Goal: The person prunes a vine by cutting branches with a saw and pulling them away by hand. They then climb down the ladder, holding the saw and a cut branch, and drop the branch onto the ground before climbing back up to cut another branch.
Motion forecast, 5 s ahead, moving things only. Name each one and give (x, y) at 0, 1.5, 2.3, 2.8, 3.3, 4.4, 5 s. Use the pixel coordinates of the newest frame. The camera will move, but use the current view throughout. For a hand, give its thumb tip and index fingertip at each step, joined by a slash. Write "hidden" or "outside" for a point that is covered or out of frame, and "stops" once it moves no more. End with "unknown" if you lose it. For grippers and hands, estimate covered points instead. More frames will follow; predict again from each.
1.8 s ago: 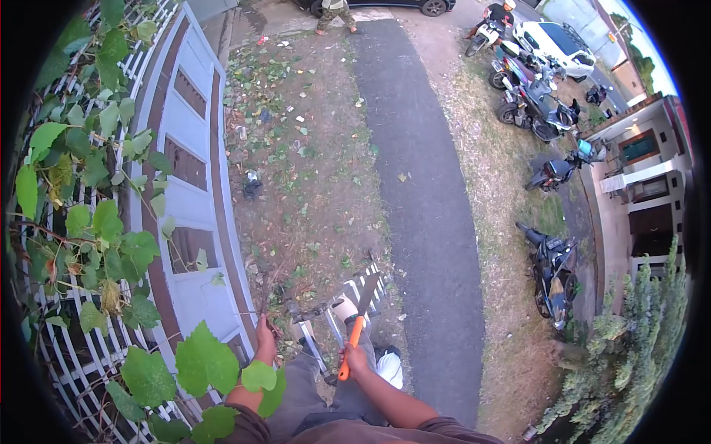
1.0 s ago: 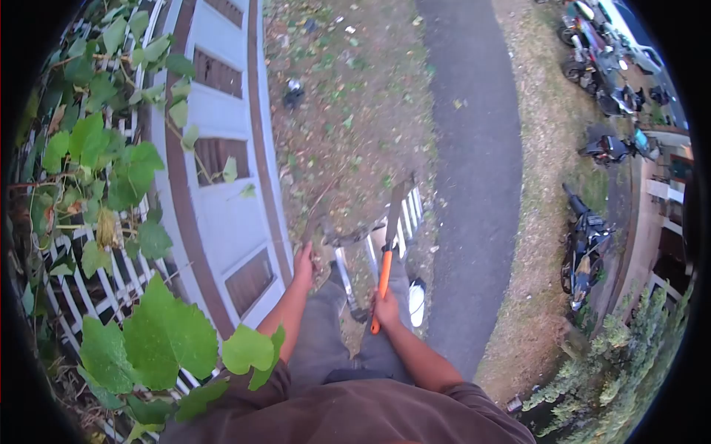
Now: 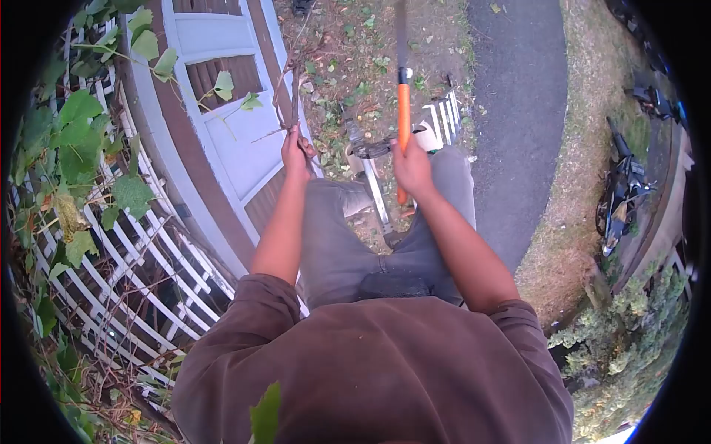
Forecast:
orange-handled pruning saw: (403, 84) (346, 83) (375, 57) (374, 68) (400, 57) (331, 91) (234, 161)
cut brown vine branch: (295, 94) (251, 62) (226, 78) (236, 89) (233, 128) (214, 180) (214, 221)
left hand: (295, 126)/(303, 122) (260, 101)/(266, 97) (235, 125)/(242, 124) (251, 128)/(259, 124) (240, 160)/(242, 150) (235, 203)/(238, 191) (238, 234)/(239, 229)
right hand: (394, 142)/(404, 146) (349, 131)/(360, 131) (359, 106)/(364, 108) (359, 111)/(362, 115) (403, 121)/(401, 112) (380, 155)/(376, 136) (267, 161)/(269, 152)

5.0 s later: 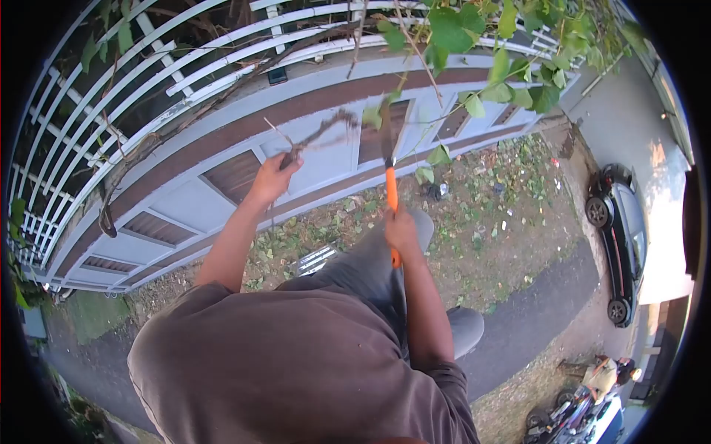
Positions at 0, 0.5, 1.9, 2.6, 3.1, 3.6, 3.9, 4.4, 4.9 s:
orange-handled pruning saw: (390, 168) (373, 171) (507, 349) (569, 341) (548, 385) (474, 260) (430, 246) (536, 351) outside
cut brown vine branch: (322, 130) (278, 138) (407, 142) (393, 164) (319, 147) (317, 170) (377, 159) (500, 237) (538, 278)
left hand: (300, 161)/(299, 162) (262, 177)/(252, 175) (368, 168)/(365, 156) (362, 197)/(359, 184) (304, 195)/(293, 189) (287, 223)/(276, 206) (328, 201)/(317, 180) (448, 227)/(450, 204) (503, 257)/(511, 236)
right hand: (391, 206)/(395, 207) (376, 216)/(378, 224) (478, 365)/(472, 358) (504, 354)/(506, 339) (519, 362)/(502, 365) (462, 308)/(447, 305) (429, 302)/(422, 299) (500, 372)/(485, 360) outside

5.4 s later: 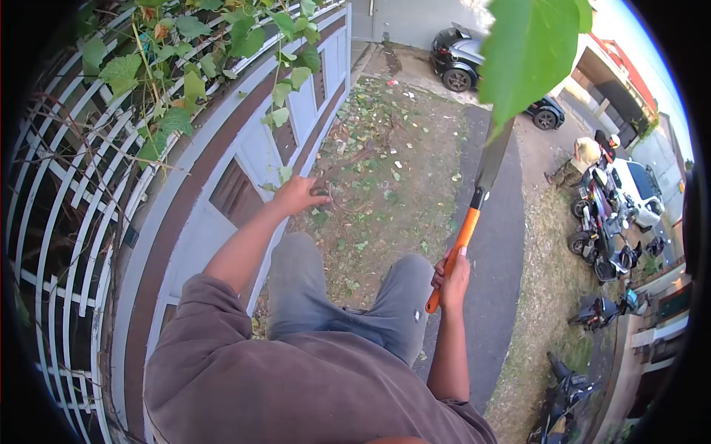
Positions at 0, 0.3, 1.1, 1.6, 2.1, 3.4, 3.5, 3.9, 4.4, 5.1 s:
orange-handled pruning saw: (477, 204) (418, 218) (379, 220) (399, 238) (377, 242) (299, 193) (292, 202) (263, 192) (319, 187) (312, 178)
cut brown vine branch: (353, 160) (352, 170) (347, 191) (331, 193) (320, 227) (289, 154) (286, 157) hidden hidden (328, 174)
left hand: (328, 202)/(312, 192) (326, 216)/(318, 201) (312, 227)/(310, 221) (297, 225)/(290, 228) (267, 247)/(264, 244) (312, 184)/(313, 179) (307, 184)/(308, 179) (298, 193)/(298, 189) (303, 179)/(298, 174) (311, 198)/(300, 199)
right hand: (466, 248)/(447, 258) (416, 251)/(397, 261) (391, 254)/(378, 266) (407, 281)/(396, 292) (392, 282)/(389, 293) (258, 300)/(275, 290) (255, 310)/(271, 296) (245, 301)/(258, 291) (270, 281)/(284, 275) (281, 258)/(281, 246)

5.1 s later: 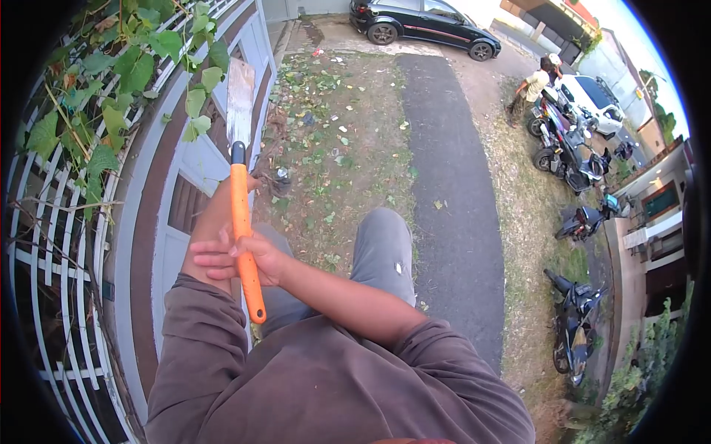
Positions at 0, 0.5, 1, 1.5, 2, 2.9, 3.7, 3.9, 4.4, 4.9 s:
orange-handled pruning saw: (238, 161) (241, 172) (325, 140) (283, 194) (291, 210) (219, 259) (242, 228) (231, 232) (207, 292) (209, 267)
cut brown vine branch: (267, 155) (259, 159) (223, 163) (186, 216) (165, 229) (177, 278) (190, 246) (178, 261) (175, 296) (174, 299)
left hand: (257, 185)/(247, 190) (253, 187)/(244, 194) (232, 204)/(226, 217) (188, 252)/(205, 264) (188, 273)/(186, 276) (191, 320)/(179, 326) (201, 289)/(189, 293) (194, 297)/(188, 301) (185, 320)/(192, 339) (183, 326)/(193, 344)
right hand: (232, 253)/(229, 241) (228, 265)/(231, 265) (301, 201)/(301, 195) (304, 225)/(302, 239) (320, 230)/(321, 242) (256, 262)/(268, 248) (276, 237)/(296, 241) (266, 245)/(280, 264) (240, 289)/(253, 278) (239, 265)/(256, 256)

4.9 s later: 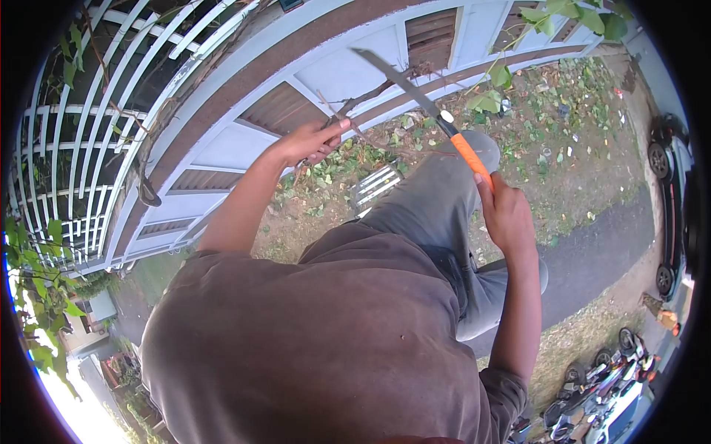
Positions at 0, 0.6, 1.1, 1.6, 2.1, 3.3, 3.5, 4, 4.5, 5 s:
orange-handled pruning saw: (451, 131) (533, 141) (509, 167) (558, 204) (626, 263) (614, 271) (597, 243) (575, 218) (615, 276) (575, 226)
cut brown vine branch: (372, 92) (360, 72) (383, 81) (481, 124) (515, 141) (527, 139) (556, 141) (546, 157) (549, 161) (562, 167)
left hand: (347, 121)/(330, 142) (342, 101)/(345, 118) (357, 103)/(352, 118) (448, 140)/(424, 147) (485, 153)/(462, 154) (493, 137)/(471, 141) (518, 144)/(498, 147) (513, 165)/(496, 167) (514, 167)/(497, 170) (526, 155)/(509, 166)
right hand: (479, 178)/(493, 191) (536, 198)/(522, 210) (506, 221)/(498, 220) (542, 242)/(533, 234) (583, 285)/(582, 268) (581, 280)/(575, 254) (569, 272)/(564, 248) (554, 246)/(542, 231) (578, 286)/(577, 264) (549, 263)/(542, 257)

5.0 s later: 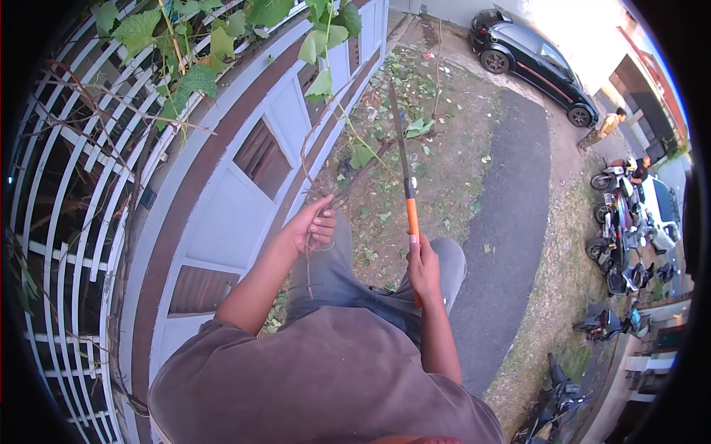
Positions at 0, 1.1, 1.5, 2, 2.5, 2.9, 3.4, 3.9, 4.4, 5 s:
orange-handled pruning saw: (410, 195) (459, 183) (418, 197) (454, 177) (421, 206) (430, 213) (441, 190) (420, 215) (442, 203) (423, 217)
cut brown vine branch: (359, 175) (363, 173) (361, 177) (366, 173) (360, 178) (367, 184) (358, 176) (363, 194) (355, 178) (360, 177)
left hand: (330, 196)/(323, 214) (330, 199)/(330, 220) (333, 208)/(333, 230) (334, 201)/(337, 224) (326, 212)/(323, 232) (331, 217)/(322, 232) (326, 209)/(322, 223) (330, 217)/(325, 215) (313, 220)/(310, 216) (322, 212)/(308, 225)
right hand: (415, 237)/(412, 238) (456, 230)/(443, 220) (431, 238)/(418, 236) (456, 230)/(434, 221) (437, 249)/(422, 256) (442, 256)/(425, 260) (448, 238)/(425, 237) (438, 255)/(424, 256) (445, 251)/(431, 247) (432, 262)/(413, 261)

